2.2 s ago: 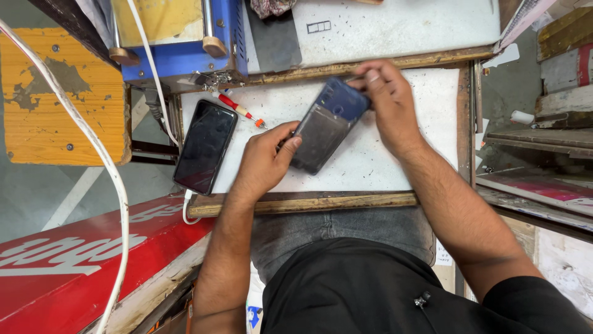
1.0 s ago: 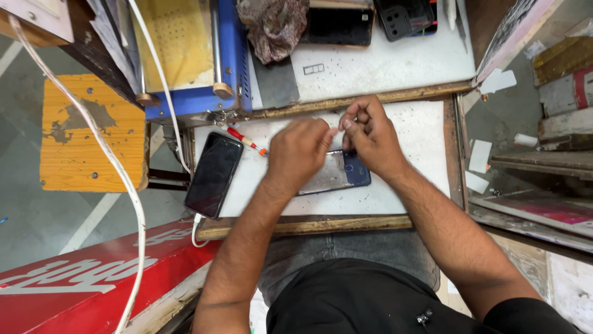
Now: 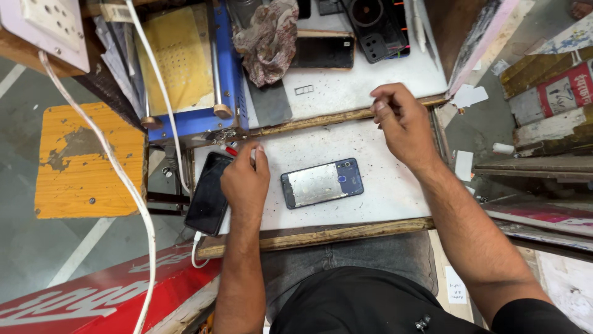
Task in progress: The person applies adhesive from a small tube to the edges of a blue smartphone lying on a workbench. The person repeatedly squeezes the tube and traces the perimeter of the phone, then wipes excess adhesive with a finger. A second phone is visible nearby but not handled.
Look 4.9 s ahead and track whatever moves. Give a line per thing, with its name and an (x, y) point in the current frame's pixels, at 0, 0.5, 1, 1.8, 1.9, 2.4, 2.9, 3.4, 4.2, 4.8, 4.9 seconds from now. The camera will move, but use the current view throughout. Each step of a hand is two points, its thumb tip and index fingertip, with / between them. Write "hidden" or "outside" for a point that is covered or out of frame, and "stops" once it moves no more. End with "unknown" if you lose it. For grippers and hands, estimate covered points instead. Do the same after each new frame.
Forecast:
red and white screwdriver with orange tip: (239, 155) (259, 160) (258, 164) (194, 183) (197, 188) (297, 123) (304, 125) (281, 119) (280, 105) (301, 151) (300, 152)
left hand: (260, 149)/(257, 148) (267, 175)/(256, 158) (262, 173)/(256, 165) (218, 189)/(187, 186) (216, 186)/(202, 183) (307, 125)/(285, 102) (315, 131)/(286, 105) (290, 120)/(255, 100) (287, 105)/(259, 83) (311, 150)/(285, 128) (311, 150)/(285, 128)
right hand: (377, 103)/(373, 97) (344, 116)/(343, 112) (335, 124)/(335, 120) (335, 127)/(333, 123) (334, 128)/(332, 124) (337, 121)/(340, 131) (329, 136)/(329, 132) (328, 130)/(331, 128) (329, 121)/(329, 123) (344, 108)/(342, 119) (343, 109)/(341, 117)

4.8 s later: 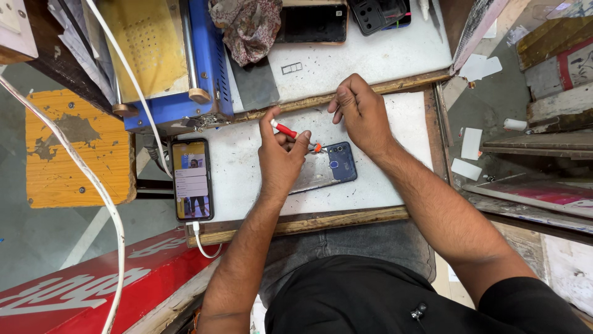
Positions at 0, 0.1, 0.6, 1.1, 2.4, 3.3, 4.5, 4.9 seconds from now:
red and white screwdriver with orange tip: (294, 135) (294, 136) (294, 136) (297, 137) (309, 141) (312, 144) hidden hidden
left hand: (306, 133)/(278, 110) (306, 133)/(278, 110) (306, 134)/(278, 111) (308, 137)/(281, 114) (319, 145)/(303, 117) (324, 146)/(312, 119) (329, 149)/(342, 121) (332, 148)/(345, 123)
right hand: (339, 88)/(338, 100) (338, 88)/(337, 97) (335, 90)/(335, 98) (334, 91)/(334, 99) (332, 98)/(329, 91) (330, 104)/(326, 100) (329, 99)/(327, 96) (334, 99)/(329, 91)

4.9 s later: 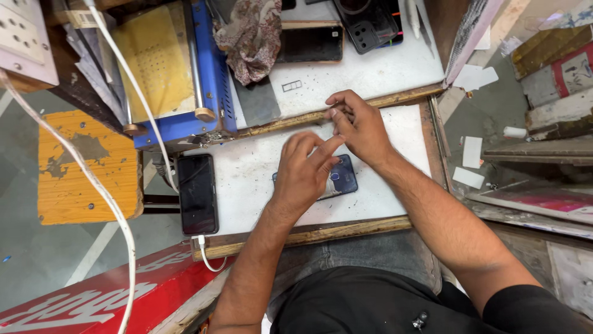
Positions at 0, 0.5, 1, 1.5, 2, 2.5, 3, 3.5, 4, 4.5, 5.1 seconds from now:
red and white screwdriver with orange tip: hidden (283, 123) (266, 91) (272, 123) (272, 129) (281, 131) (283, 134) (283, 135) (285, 137) (310, 174) (318, 175)
left hand: (333, 160)/(344, 136) (292, 123)/(273, 96) (275, 92)/(246, 66) (280, 121)/(246, 99) (279, 125)/(250, 106) (291, 130)/(259, 109) (293, 132)/(264, 112) (293, 134)/(264, 113) (294, 135)/(268, 115) (321, 175)/(305, 156) (330, 178)/(321, 160)
right hand: (334, 113)/(329, 106) (328, 115)/(326, 108) (324, 121)/(323, 116) (319, 129)/(314, 116) (313, 144)/(310, 132) (315, 142)/(317, 135) (314, 144)/(316, 133) (313, 145)/(318, 137) (312, 145)/(317, 136) (337, 106)/(337, 125) (353, 94)/(346, 97)

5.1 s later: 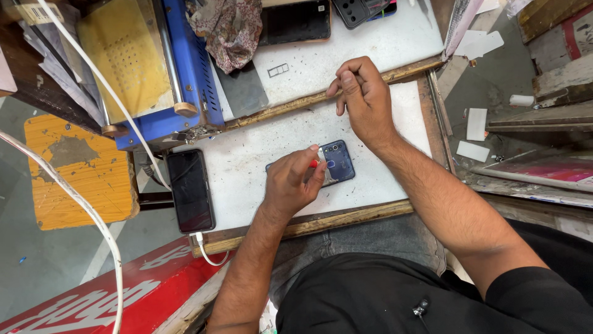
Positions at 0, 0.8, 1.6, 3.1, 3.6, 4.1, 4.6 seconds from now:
red and white screwdriver with orange tip: (314, 163) (324, 161) hidden (282, 176) (236, 165) (238, 160) (236, 160)
left hand: (328, 164)/(316, 147) (328, 164)/(335, 143) (328, 173)/(345, 153) (296, 189)/(287, 158) (245, 164)/(243, 144) stops
right hand: (346, 74)/(340, 78) (351, 82)/(348, 66) (358, 66)/(354, 60) (388, 149)/(387, 136) (381, 144)/(387, 135) (379, 144)/(387, 137) (345, 130)/(351, 124)

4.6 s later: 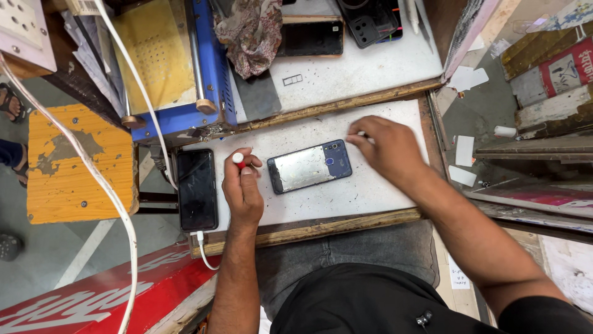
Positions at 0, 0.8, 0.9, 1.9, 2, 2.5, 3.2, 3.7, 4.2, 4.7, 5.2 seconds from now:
red and white screwdriver with orange tip: (241, 164) (292, 169) (295, 169) (254, 162) (253, 161) (248, 161) (240, 160) (240, 159) (239, 161) (246, 162) (268, 160)
left hand: (247, 167)/(250, 150) (299, 170)/(277, 155) (301, 170)/(281, 156) (256, 160)/(238, 148) (257, 157)/(239, 146) (249, 156)/(228, 145) (248, 148)/(224, 149) (244, 147)/(223, 150) (244, 149)/(222, 149) (258, 153)/(232, 150) (275, 159)/(278, 137)
right hand: (347, 143)/(352, 137) (317, 169)/(317, 158) (317, 168)/(318, 157) (359, 125)/(356, 139) (363, 121)/(358, 134) (362, 119)/(359, 126) (355, 123)/(354, 129) stops

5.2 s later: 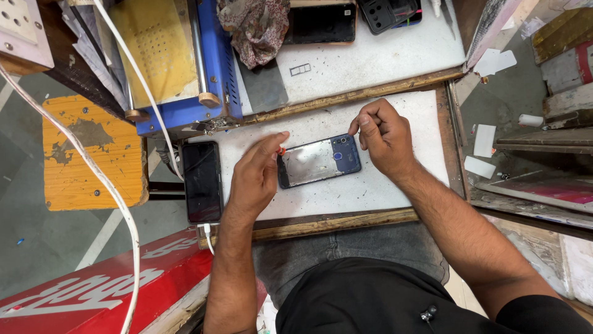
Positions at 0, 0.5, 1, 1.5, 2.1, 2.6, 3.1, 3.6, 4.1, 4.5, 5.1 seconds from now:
red and white screwdriver with orange tip: (275, 152) (275, 144) (275, 143) (275, 145) (277, 143) (278, 66) (284, 96) (300, 124) stops
left hand: (283, 151)/(285, 130) (280, 146)/(277, 122) (280, 144)/(277, 123) (283, 146)/(278, 127) (285, 147)/(278, 121) (290, 66)/(253, 34) (294, 95)/(258, 68) (310, 126)/(276, 101) (311, 133)/(278, 111) (314, 132)/(278, 109) (309, 128)/(274, 106)
right hand: (362, 115)/(361, 122) (356, 120)/(355, 115) (360, 124)/(350, 112) (352, 128)/(342, 118) (350, 128)/(342, 120) (346, 127)/(340, 121) (339, 133)/(338, 122) (338, 138)/(338, 133) stops

